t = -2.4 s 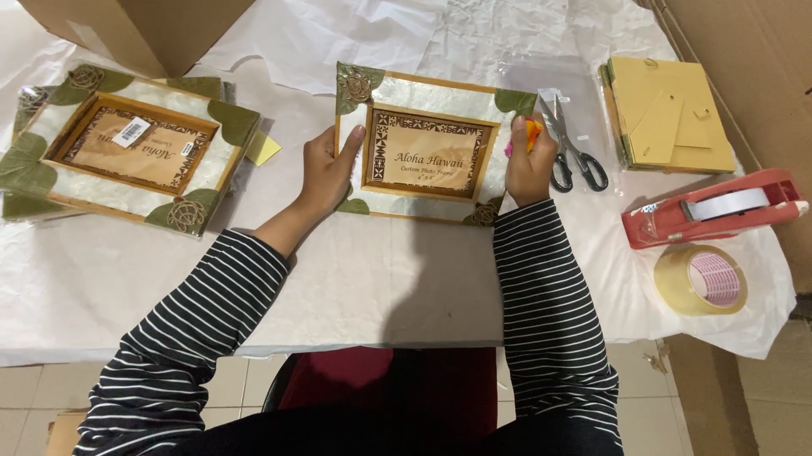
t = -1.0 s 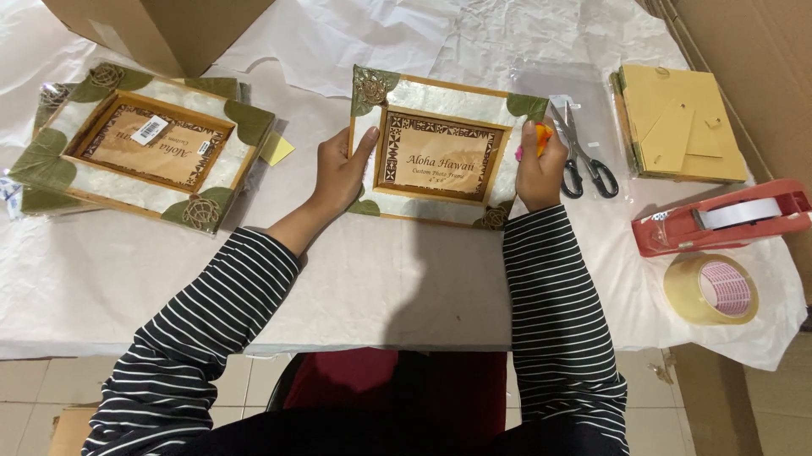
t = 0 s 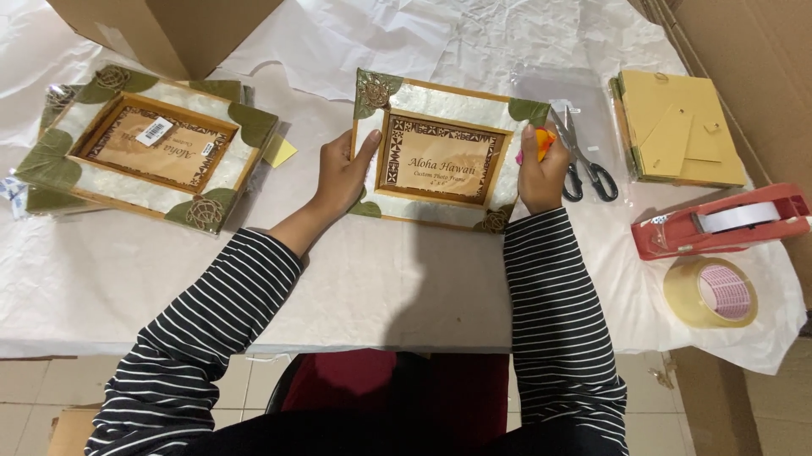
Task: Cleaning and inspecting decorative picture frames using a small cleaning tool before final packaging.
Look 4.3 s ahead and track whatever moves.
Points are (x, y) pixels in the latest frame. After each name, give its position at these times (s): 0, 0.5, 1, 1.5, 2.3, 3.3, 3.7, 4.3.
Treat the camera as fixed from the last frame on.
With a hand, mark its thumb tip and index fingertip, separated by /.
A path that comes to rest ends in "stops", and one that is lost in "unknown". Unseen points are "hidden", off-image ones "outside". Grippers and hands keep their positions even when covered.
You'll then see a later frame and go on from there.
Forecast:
pink and orange floral cleaning cloth: (540, 143) (543, 144) (546, 140) (533, 143) (532, 143) (530, 142) (538, 142) (524, 137)
right hand: (532, 129)/(522, 142) (540, 132)/(526, 148) (540, 130)/(526, 148) (512, 128)/(520, 138) (508, 130)/(518, 136) (507, 129)/(515, 135) (522, 129)/(519, 132) (507, 130)/(528, 100)

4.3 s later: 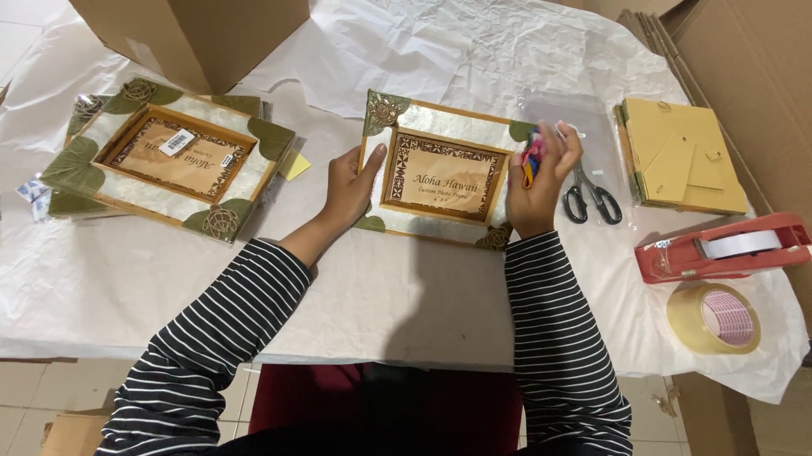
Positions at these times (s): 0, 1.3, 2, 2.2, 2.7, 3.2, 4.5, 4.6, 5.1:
pink and orange floral cleaning cloth: (532, 161) (526, 162) (572, 156) (498, 171) (453, 193) (403, 186) (400, 220) (395, 216) (444, 188)
right hand: (516, 153)/(536, 126) (505, 163)/(525, 128) (564, 156)/(596, 126) (501, 165)/(502, 131) (455, 191)/(457, 177) (409, 224)/(398, 200) (404, 242)/(413, 241) (402, 241)/(406, 237) (450, 205)/(459, 202)

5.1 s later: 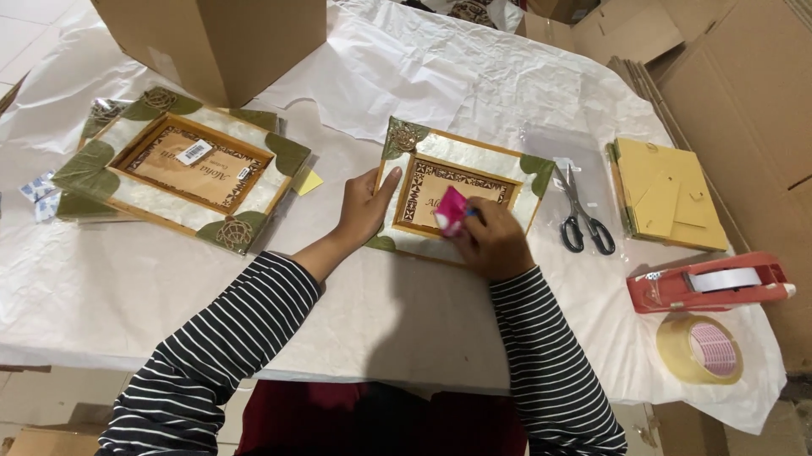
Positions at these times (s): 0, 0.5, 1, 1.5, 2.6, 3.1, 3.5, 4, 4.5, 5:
pink and orange floral cleaning cloth: (453, 212) (461, 208) (437, 215) (457, 194) (533, 196) (523, 219) (532, 208) (529, 216) (544, 209) (557, 210)
right hand: (458, 228)/(467, 225) (470, 214)/(471, 214) (441, 231)/(443, 225) (463, 207)/(459, 202) (520, 191)/(552, 171) (500, 217)/(508, 209) (516, 193)/(517, 187) (499, 218)/(506, 201) (536, 192)/(533, 185) (557, 186)/(563, 199)

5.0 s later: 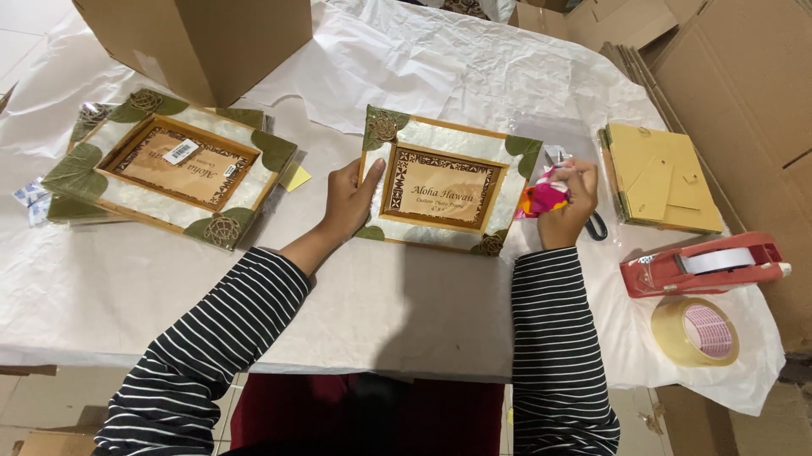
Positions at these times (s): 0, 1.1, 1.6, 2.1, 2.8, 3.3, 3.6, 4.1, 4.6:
pink and orange floral cleaning cloth: (544, 196) (487, 212) (435, 240) (436, 242) (448, 230) (448, 236) (438, 233) (449, 238) (524, 198)
right hand: (543, 172)/(550, 185) (479, 200)/(500, 211) (428, 244)/(421, 236) (420, 235)/(417, 224) (437, 225)/(435, 220) (432, 232)/(429, 225) (423, 231)/(423, 219) (436, 230)/(436, 225) (531, 177)/(532, 185)

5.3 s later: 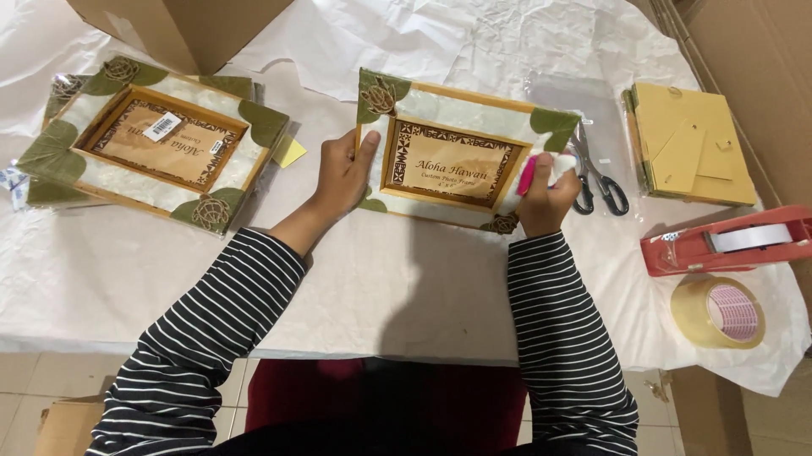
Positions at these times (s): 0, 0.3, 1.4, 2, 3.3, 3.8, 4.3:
pink and orange floral cleaning cloth: (538, 172) (542, 186) (555, 183) (546, 184) stops
left hand: (370, 133)/(370, 164) (363, 133)/(367, 161) (368, 134)/(371, 163) (369, 132)/(370, 164) (386, 178)/(366, 161) (378, 184)/(373, 168) (374, 175)/(366, 166)
right hand: (542, 156)/(537, 169) (549, 175)/(542, 177) (579, 176)/(552, 182) (565, 172)/(563, 156) (567, 179)/(555, 187) (589, 173)/(576, 176) (583, 159)/(565, 155)

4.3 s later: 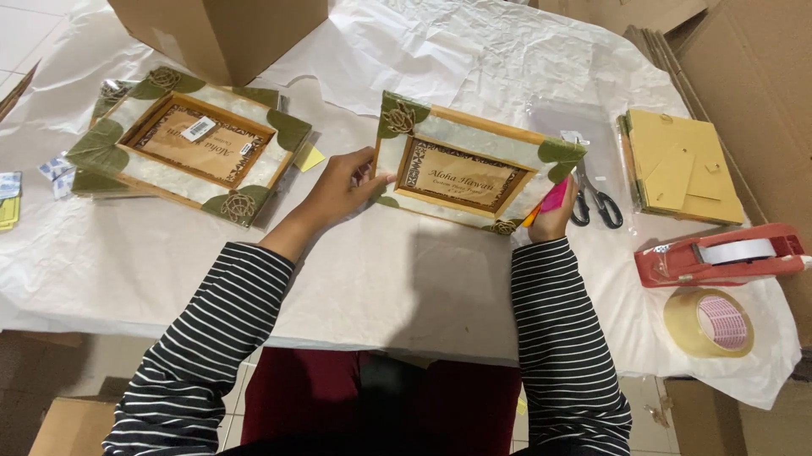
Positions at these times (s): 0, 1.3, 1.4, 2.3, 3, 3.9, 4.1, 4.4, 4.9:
pink and orange floral cleaning cloth: (549, 200) (544, 203) (544, 203) (530, 208) (520, 212) (526, 212) (526, 211) (534, 208) (632, 103)
left hand: (389, 179)/(382, 171) (389, 179)/(383, 166) (387, 180)/(381, 166) (387, 174)/(378, 167) (393, 172)/(382, 159) (420, 168)/(392, 152) (415, 167)/(390, 159) (412, 169)/(386, 163) (405, 172)/(382, 166)
right hand: (581, 174)/(564, 170) (568, 170)/(576, 150) (572, 185)/(577, 169) (578, 193)/(577, 158) (529, 175)/(539, 168) (551, 180)/(544, 192) (552, 177)/(535, 198) (564, 176)/(541, 200) (663, 58)/(637, 79)

